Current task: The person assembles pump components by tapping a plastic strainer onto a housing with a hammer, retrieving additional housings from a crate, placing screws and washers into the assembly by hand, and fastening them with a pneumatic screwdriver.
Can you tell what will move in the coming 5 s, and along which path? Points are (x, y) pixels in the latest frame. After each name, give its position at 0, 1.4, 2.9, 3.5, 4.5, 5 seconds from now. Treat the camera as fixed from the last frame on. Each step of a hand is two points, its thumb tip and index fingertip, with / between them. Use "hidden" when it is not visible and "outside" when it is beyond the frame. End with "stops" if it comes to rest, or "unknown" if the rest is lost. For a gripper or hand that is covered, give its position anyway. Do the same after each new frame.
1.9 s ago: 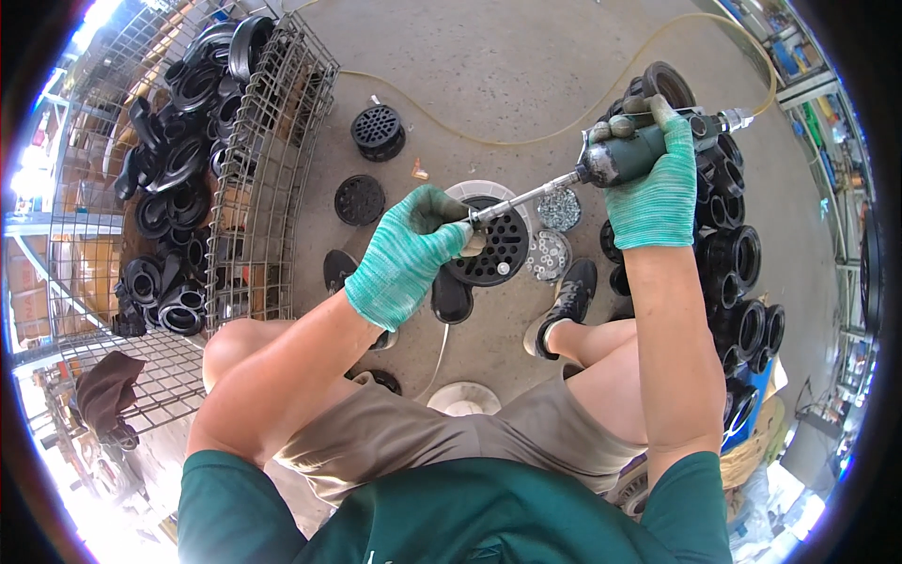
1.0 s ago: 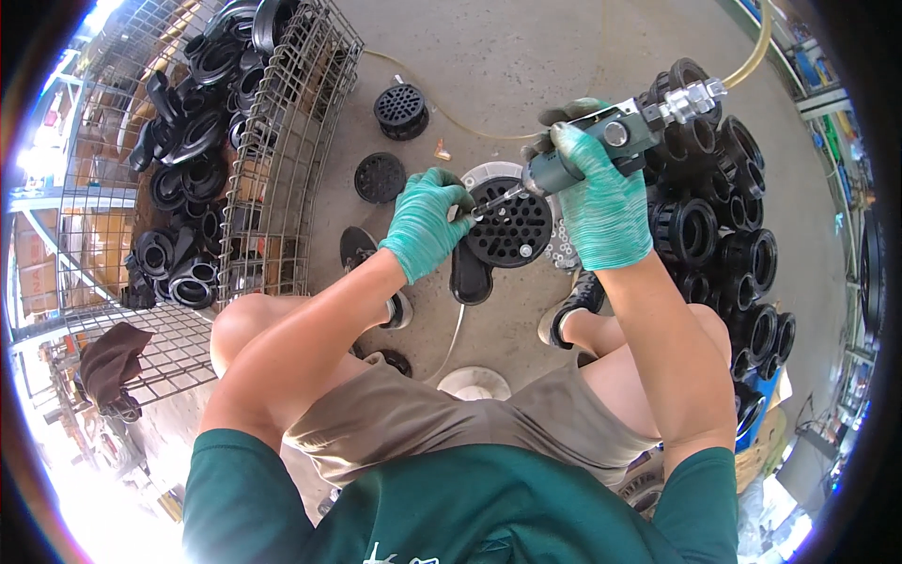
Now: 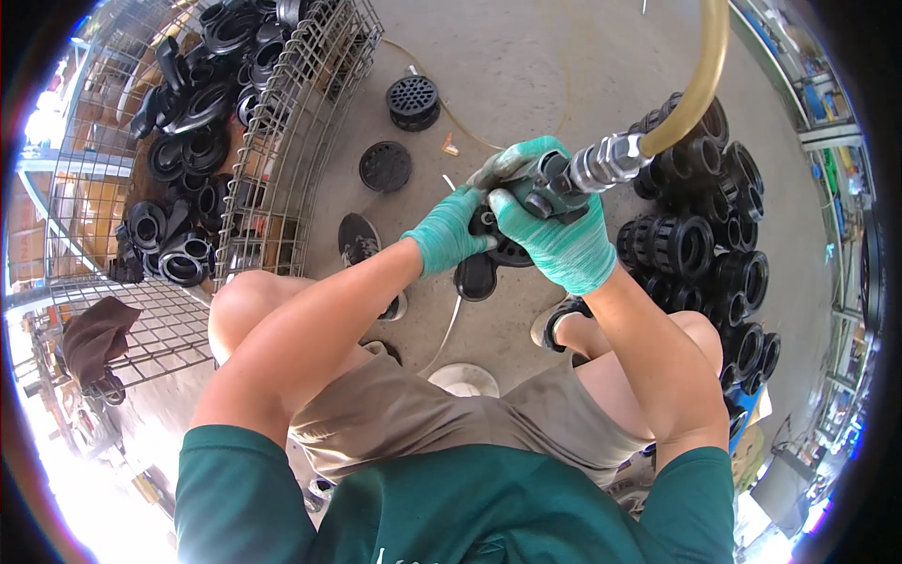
pneumatic screwdriver: (552, 186) (523, 198) (617, 155) (635, 182) (606, 245) (610, 221)
left hand: (501, 233)/(511, 193) (504, 238)/(521, 185) (489, 223)/(496, 207) (490, 224)/(495, 207) (493, 225)/(499, 205) (499, 246)/(503, 205)
right hand: (494, 202)/(502, 168) (475, 235)/(476, 197) (563, 166)/(571, 143) (577, 193)/(584, 160) (550, 260)/(562, 233) (547, 224)/(565, 185)

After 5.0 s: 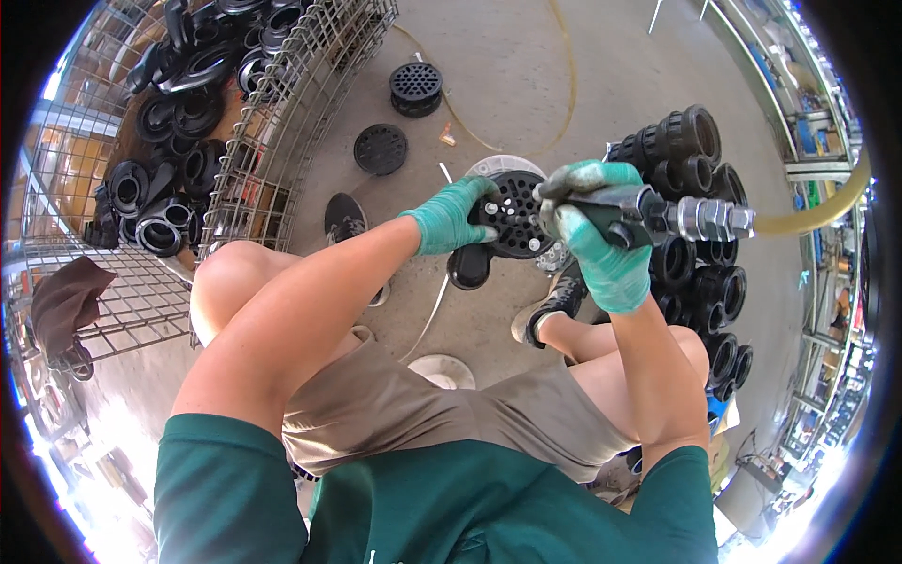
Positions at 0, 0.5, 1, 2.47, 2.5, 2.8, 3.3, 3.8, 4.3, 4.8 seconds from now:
pneumatic screwdriver: (620, 214) (586, 181) (557, 169) (541, 177) (541, 177) (540, 170) (628, 147) (630, 162) (648, 202) (608, 239)
left hand: (492, 236)/(498, 196) (493, 233)/(497, 195) (494, 234)/(500, 192) (493, 234)/(503, 186) (493, 233)/(503, 184) (490, 218)/(501, 195) stops
right hand: (558, 212)/(581, 176) (528, 181)/(545, 147) (505, 181)/(512, 150) (491, 198)/(496, 164) (491, 196)/(497, 163) (492, 193)/(494, 160) (589, 140)/(596, 119) (578, 156)/(589, 137) (591, 204)/(603, 173) (554, 240)/(569, 216)

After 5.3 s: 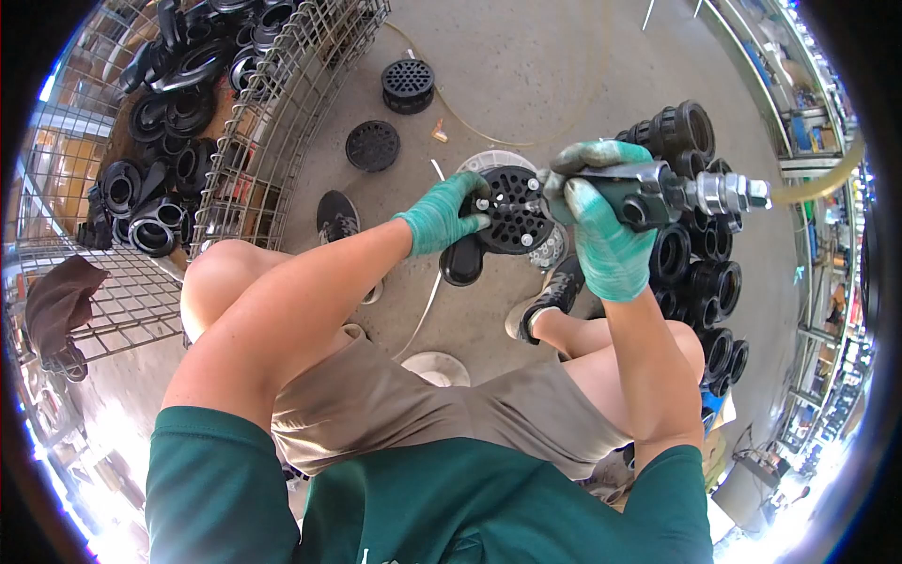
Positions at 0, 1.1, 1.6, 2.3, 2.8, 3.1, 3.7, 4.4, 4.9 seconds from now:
pneumatic screwdriver: (637, 195) (546, 159) (542, 160) (539, 164) (538, 165) (529, 174) (542, 165) (557, 165) (530, 169)
right hand: (572, 185)/(590, 153) (489, 173)/(495, 143) (487, 176)/(494, 144) (485, 181)/(493, 151) (486, 182)/(493, 149) (470, 191)/(476, 156) (483, 184)/(489, 154) (492, 180)/(499, 148) (474, 193)/(480, 163)

